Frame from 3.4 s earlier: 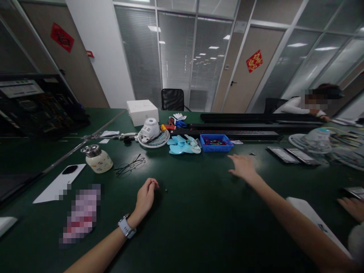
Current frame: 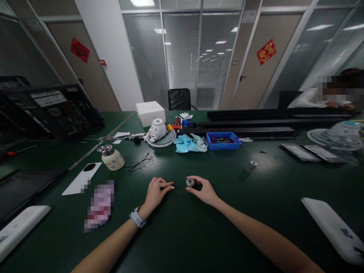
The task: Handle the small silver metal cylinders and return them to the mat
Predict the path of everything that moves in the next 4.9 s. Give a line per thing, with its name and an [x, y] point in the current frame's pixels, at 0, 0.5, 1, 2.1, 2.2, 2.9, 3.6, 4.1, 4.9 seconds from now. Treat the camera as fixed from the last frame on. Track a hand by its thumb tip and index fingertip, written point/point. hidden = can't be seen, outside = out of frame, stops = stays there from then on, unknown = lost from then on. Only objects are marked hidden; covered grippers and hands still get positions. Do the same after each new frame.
small silver metal cylinder: [191, 183] [262, 179] [258, 180] stops
small silver metal cylinder: [251, 167] [251, 167] [251, 167] [251, 167] [251, 167] [251, 167] [236, 165] [186, 185] [194, 182]
left hand: [173, 186]/[174, 182] [161, 180]/[167, 182] [160, 184]/[160, 192] [163, 185]/[161, 193] [163, 185]/[161, 193] [163, 185]/[162, 193] [164, 185]/[163, 193] [183, 185]/[185, 182] [171, 185]/[172, 184]
right hand: [189, 189]/[188, 178] [256, 180]/[265, 171] [174, 192]/[174, 184] [263, 175]/[264, 174] [265, 175]/[265, 174] [265, 179]/[267, 170] [230, 171]/[231, 167] [182, 190]/[177, 183] [192, 187]/[191, 180]

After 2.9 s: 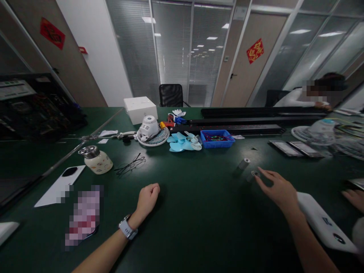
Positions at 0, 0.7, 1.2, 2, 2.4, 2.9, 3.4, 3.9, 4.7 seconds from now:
small silver metal cylinder: [251, 176] [251, 176] [251, 176] [251, 176] [251, 176] [251, 176] [251, 176] [251, 176] [227, 180]
small silver metal cylinder: [244, 164] [230, 163] [182, 187] [190, 183] [243, 162] [245, 166] stops
left hand: [157, 188]/[156, 196] [158, 188]/[157, 196] [178, 187]/[181, 183] [166, 188]/[166, 185] [157, 180]/[157, 190] [152, 183]/[154, 190] [155, 181]/[156, 190] [156, 180]/[157, 190] [164, 184]/[165, 189]
right hand: [259, 176]/[260, 167] [225, 169]/[226, 165] [178, 192]/[172, 184] [188, 189]/[187, 181] [240, 167]/[241, 163] [166, 194]/[166, 186] [234, 159]/[233, 158] [248, 160]/[249, 160] [225, 184]/[224, 173]

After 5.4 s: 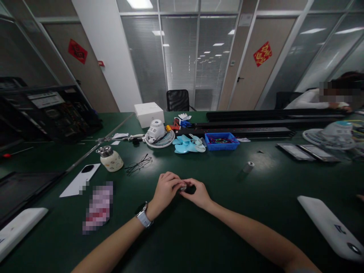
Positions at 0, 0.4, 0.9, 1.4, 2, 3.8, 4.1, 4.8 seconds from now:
small silver metal cylinder: [184, 188] [183, 186] [241, 178] [260, 179] stops
small silver metal cylinder: [249, 168] [249, 168] [249, 168] [249, 168] [249, 168] hidden [215, 170] [184, 187]
left hand: [183, 184]/[184, 184] [172, 186]/[173, 186] [167, 180]/[169, 181] [167, 181]/[166, 184] [158, 181]/[163, 183] [159, 186]/[160, 195] [162, 185]/[165, 192] [182, 185]/[184, 183]
right hand: [182, 193]/[181, 183] [181, 193]/[180, 182] [239, 181]/[241, 173] [189, 192]/[186, 182] [245, 173]/[244, 169] unknown

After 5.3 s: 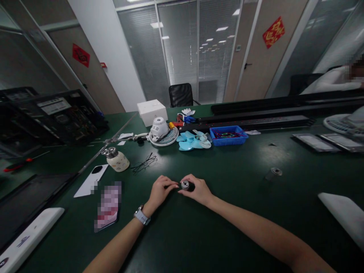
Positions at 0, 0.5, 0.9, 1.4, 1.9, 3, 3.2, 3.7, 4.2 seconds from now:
small silver metal cylinder: [274, 174] [274, 174] [274, 174] [274, 174] [274, 174] [274, 172] [265, 173] [197, 183] [194, 181]
small silver metal cylinder: [187, 186] [247, 161] [260, 160] stops
left hand: [177, 185]/[178, 184] [178, 187]/[180, 184] [171, 179]/[176, 178] [168, 178]/[171, 186] [167, 181]/[167, 190] [168, 180]/[167, 187] [169, 180]/[168, 187] [193, 180]/[196, 177] [184, 182]/[184, 180]
right hand: [180, 193]/[181, 183] [241, 164]/[244, 159] [204, 175]/[201, 165] [176, 188]/[172, 188] [266, 151]/[264, 147] [266, 175]/[271, 164] [255, 174]/[259, 166] [191, 190]/[192, 175] [191, 190]/[193, 178]

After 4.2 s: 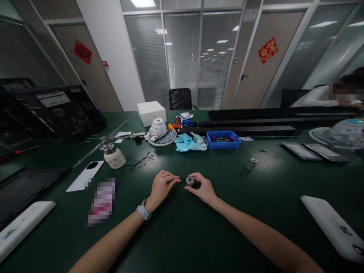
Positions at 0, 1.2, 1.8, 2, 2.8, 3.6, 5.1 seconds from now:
small silver metal cylinder: [191, 180] [260, 175] stops
small silver metal cylinder: [252, 164] [252, 164] [252, 164] [252, 164] [254, 163] [190, 186] hidden
left hand: [180, 181]/[181, 179] [163, 183]/[163, 191] [164, 183]/[165, 192] [165, 183]/[165, 191] [165, 183]/[166, 192] [186, 186]/[187, 183] [171, 187]/[172, 183]
right hand: [187, 189]/[189, 178] [173, 190]/[173, 184] [268, 169]/[265, 165] [269, 170]/[267, 166] [249, 163]/[254, 158] [183, 194]/[184, 176] [208, 171]/[209, 162]

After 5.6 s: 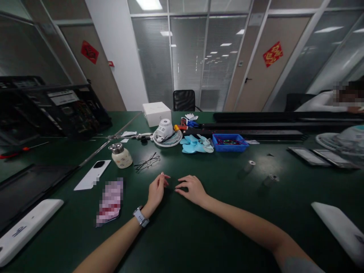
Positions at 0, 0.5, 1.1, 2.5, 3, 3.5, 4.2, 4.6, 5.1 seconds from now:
small silver metal cylinder: [271, 180] [271, 180] [271, 180] [271, 180] [223, 179] [201, 182] [198, 182] [226, 181] [268, 179]
left hand: [163, 175]/[169, 179] [167, 177]/[171, 181] [167, 177]/[171, 181] [170, 178]/[172, 182] [187, 187]/[187, 181] [199, 181]/[202, 179] [187, 181]/[185, 182] [175, 177]/[176, 183] [164, 176]/[167, 179]
right hand: [177, 191]/[176, 189] [257, 162]/[256, 161] [255, 161]/[255, 161] [260, 173]/[266, 162] [219, 184]/[220, 173] [194, 189]/[194, 176] [192, 191]/[193, 177] [221, 186]/[220, 175] [215, 183]/[215, 173]

